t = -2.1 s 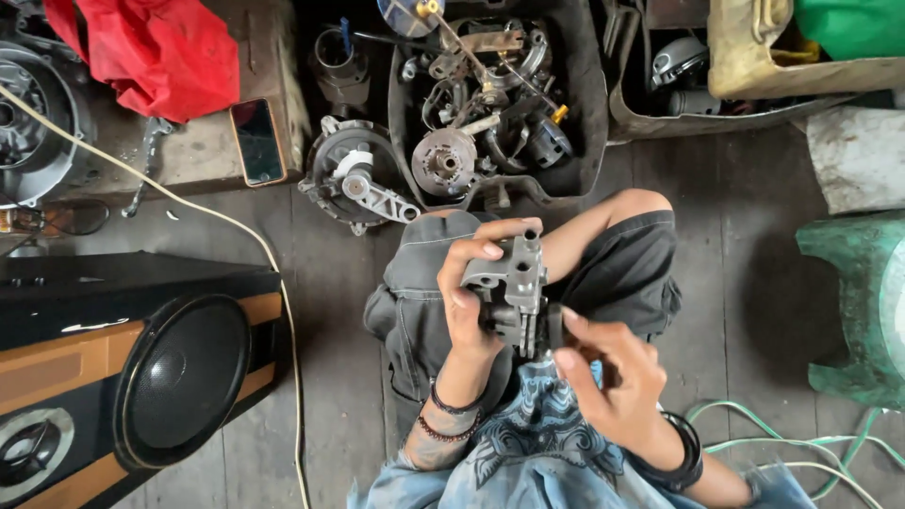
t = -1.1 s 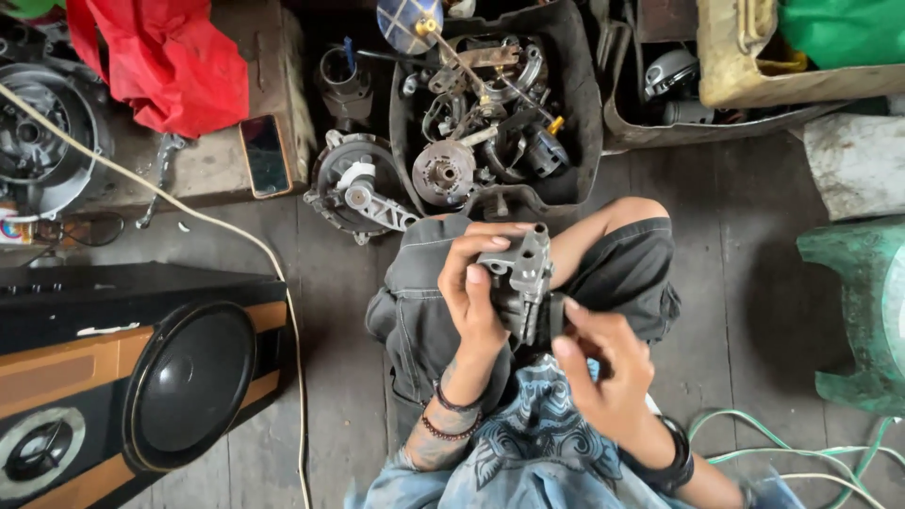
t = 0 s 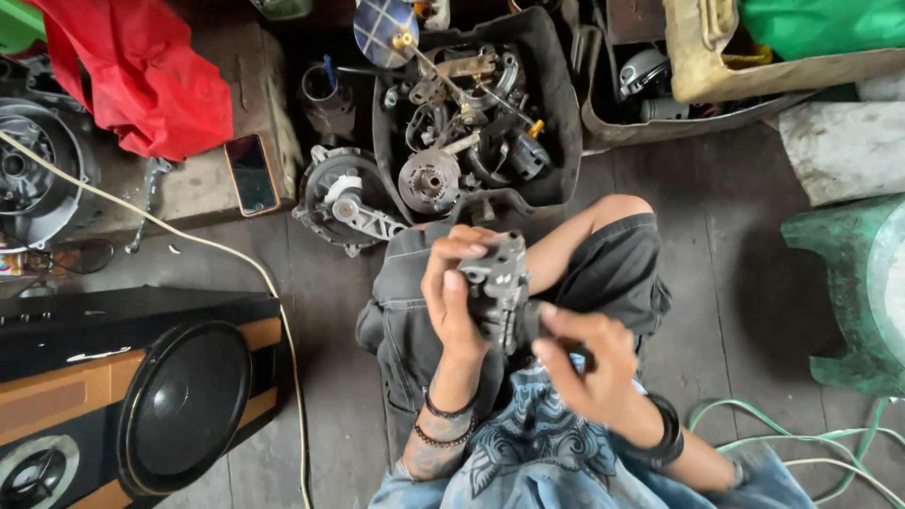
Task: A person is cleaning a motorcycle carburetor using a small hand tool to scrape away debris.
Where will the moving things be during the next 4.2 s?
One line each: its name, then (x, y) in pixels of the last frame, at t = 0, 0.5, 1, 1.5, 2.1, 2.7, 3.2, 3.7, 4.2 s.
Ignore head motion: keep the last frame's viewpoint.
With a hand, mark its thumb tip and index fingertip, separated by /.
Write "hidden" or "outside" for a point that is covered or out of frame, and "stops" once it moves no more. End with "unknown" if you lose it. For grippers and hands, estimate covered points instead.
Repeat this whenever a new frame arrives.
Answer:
small black cleaning brush: (534, 325) (537, 345) (552, 302) (548, 302) (591, 312) (594, 279) (538, 329) (550, 308) (548, 276)
left hand: (458, 270)/(484, 252) (479, 275)/(484, 255) (475, 276)/(487, 265) (470, 285)/(482, 267) (480, 292)/(500, 265) (468, 286)/(487, 261) (434, 281)/(464, 259) (436, 278)/(472, 262) (431, 267)/(458, 254)
right hand: (539, 346)/(551, 319) (541, 354)/(556, 329) (555, 316)/(564, 284) (552, 313)/(557, 284) (556, 333)/(562, 292) (535, 328)/(564, 283) (523, 360)/(541, 307) (535, 341)/(553, 295) (529, 311)/(561, 272)

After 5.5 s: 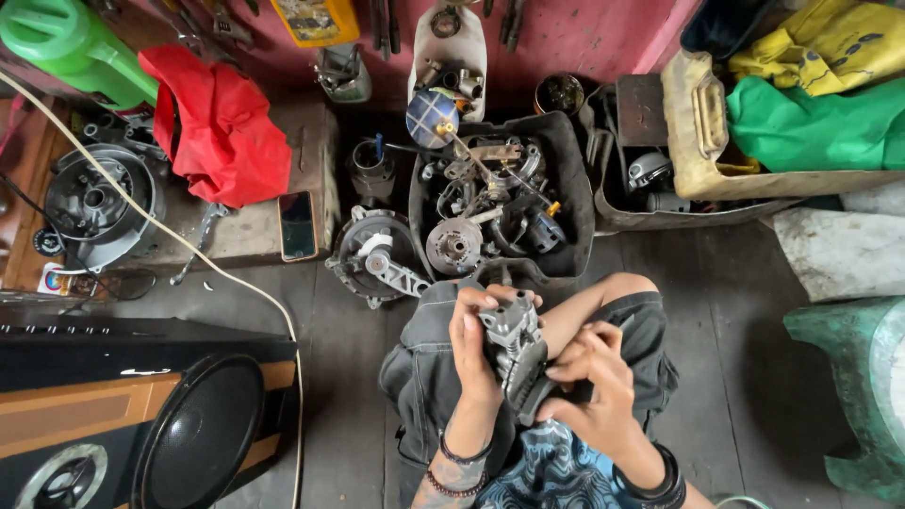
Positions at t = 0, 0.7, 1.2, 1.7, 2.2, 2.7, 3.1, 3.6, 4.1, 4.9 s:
small black cleaning brush: (554, 385) (558, 370) (681, 408) (643, 408) (558, 407) (609, 420) (619, 427) (634, 437) (554, 410) (596, 384)
right hand: (535, 414)/(561, 378) (542, 388)/(576, 363) (654, 410)/(653, 409) (594, 418)/(585, 381) (564, 434)/(558, 410) (594, 424)/(572, 404) (615, 451)/(598, 441) (629, 444)/(604, 418) (542, 443)/(544, 452) (621, 398)/(613, 391)

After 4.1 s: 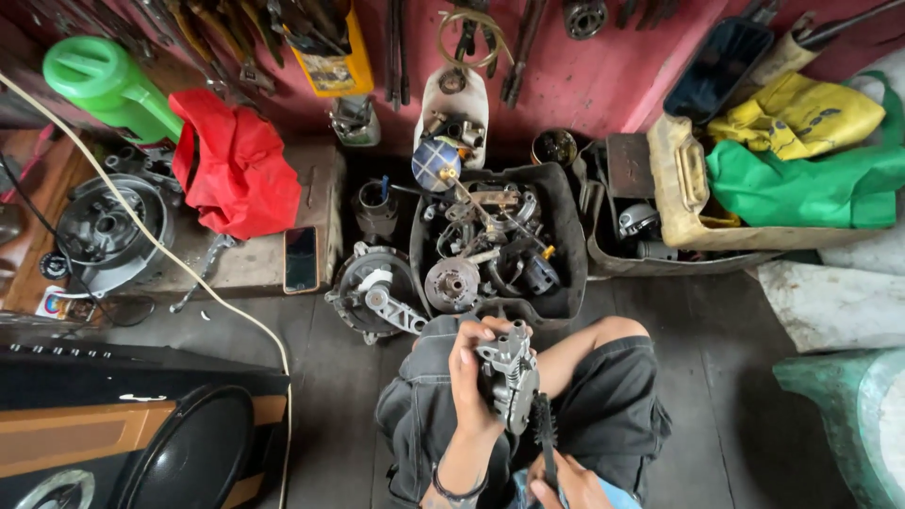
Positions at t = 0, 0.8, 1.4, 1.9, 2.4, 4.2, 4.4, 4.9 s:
small black cleaning brush: (547, 445) (589, 423) (583, 416) (577, 409) (664, 430) (570, 404) (614, 397) (584, 436)
right hand: (536, 479)/(538, 489) (614, 437)/(605, 429) (600, 459)/(592, 446) (587, 441)/(583, 422) (603, 417)/(604, 411) (598, 436)/(583, 439) (625, 421)/(597, 428) (605, 471)/(585, 479)

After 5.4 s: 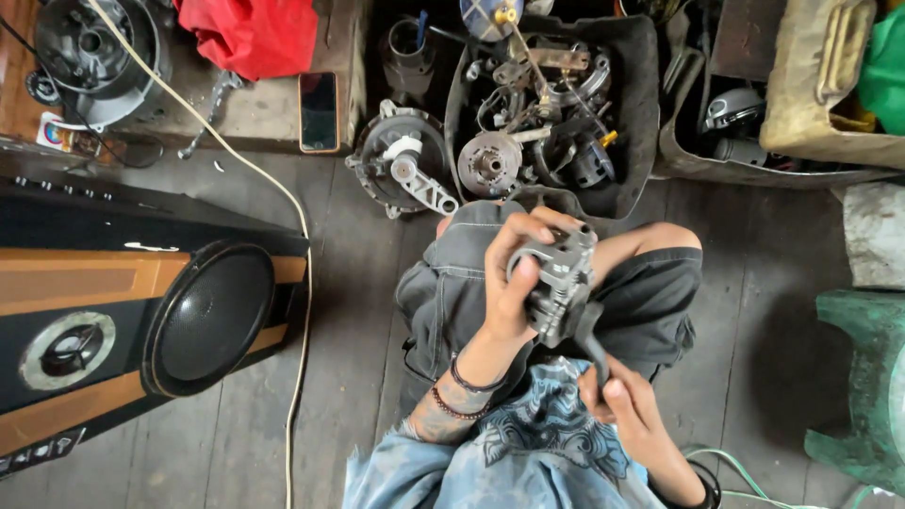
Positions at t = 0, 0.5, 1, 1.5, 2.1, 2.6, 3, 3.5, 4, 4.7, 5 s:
gray metal carburetor part: (559, 283) (551, 286) (549, 278) (553, 282) (564, 283) (566, 288) (577, 293) (556, 295) (569, 292) (572, 296) (563, 300)
small black cleaning brush: (593, 346) (585, 351) (584, 353) (582, 356) (601, 343) (611, 358) (607, 348) (582, 374) (591, 371) (598, 360) (579, 380)
left hand: (535, 266)/(551, 242) (525, 265)/(538, 249) (529, 264)/(532, 240) (534, 268)/(536, 243) (551, 271)/(549, 249) (555, 274)/(553, 254) (565, 285)/(563, 262) (546, 284)/(553, 257) (559, 273)/(564, 254) (557, 287)/(565, 266) (549, 285)/(557, 264)
right hand: (608, 379)/(590, 396) (603, 382)/(586, 400) (600, 382)/(581, 402) (603, 385)/(586, 408) (613, 378)/(598, 402) (619, 392)/(602, 413) (614, 373)/(598, 400) (599, 392)/(585, 413) (616, 384)/(598, 388) (610, 380)/(591, 387) (607, 392)/(590, 399)

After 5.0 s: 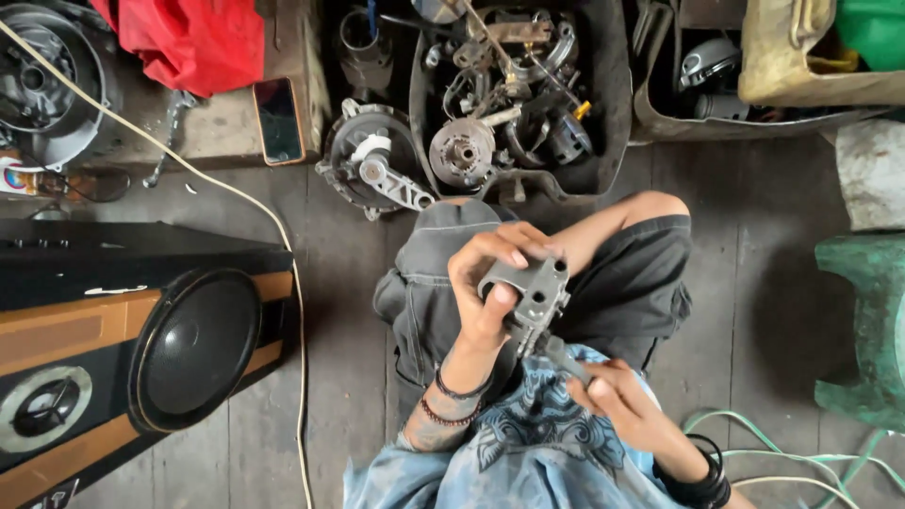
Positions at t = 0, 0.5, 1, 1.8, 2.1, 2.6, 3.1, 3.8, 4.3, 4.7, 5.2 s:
gray metal carburetor part: (530, 300) (530, 297) (525, 295) (505, 279) (508, 273) (522, 286) (519, 278) (530, 277) (543, 274) (544, 267) (538, 247)
small black cleaning brush: (570, 365) (572, 359) (570, 341) (560, 342) (592, 315) (590, 300) (610, 313) (581, 321) (583, 320) (586, 314) (605, 306)
left hand: (513, 286)/(522, 261) (516, 289)/(521, 263) (511, 291)/(515, 266) (468, 261)/(483, 233) (454, 241)/(495, 217) (474, 256)/(513, 239) (460, 247)/(501, 234) (497, 257)/(520, 240) (515, 256)/(534, 239) (515, 250)/(531, 233) (491, 235)/(513, 193)
right hand: (598, 375)/(582, 383) (591, 377)/(577, 400) (589, 369)/(582, 399) (587, 365)/(571, 386) (611, 337)/(587, 339) (608, 328)/(573, 307) (624, 331)/(594, 334) (600, 338)/(597, 335) (604, 338)/(596, 333) (605, 333)/(596, 329) (562, 353)/(592, 286)

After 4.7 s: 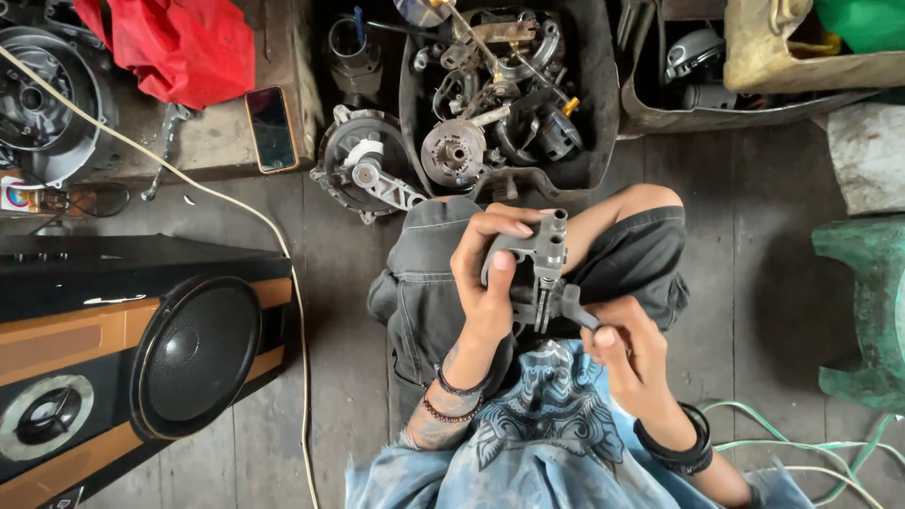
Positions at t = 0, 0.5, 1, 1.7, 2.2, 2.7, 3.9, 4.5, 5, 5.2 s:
gray metal carburetor part: (534, 267) (528, 248) (512, 255) (510, 283) (511, 283) (513, 280) (494, 280) (494, 293) (513, 284) (496, 288)
small black cleaning brush: (581, 315) (599, 306) (607, 250) (574, 304) (568, 303) (574, 304) (597, 297) (555, 306) (554, 295) (550, 297)
left hand: (506, 251)/(522, 235) (481, 237)/(504, 196) (539, 319)/(502, 199) (564, 327)/(516, 245) (562, 323)/(513, 245) (562, 324)/(513, 241) (524, 334)/(501, 243) (523, 338)/(500, 253) (547, 332)/(517, 250) (525, 335)/(508, 249)
right hand: (600, 333)/(591, 330) (556, 353)/(586, 287) (558, 283)/(559, 267) (580, 314)/(579, 309) (574, 314)/(568, 305) (577, 311)/(572, 308) (602, 311)/(594, 314) (566, 315)/(560, 319) (561, 305)/(553, 309) (558, 307)/(544, 308)

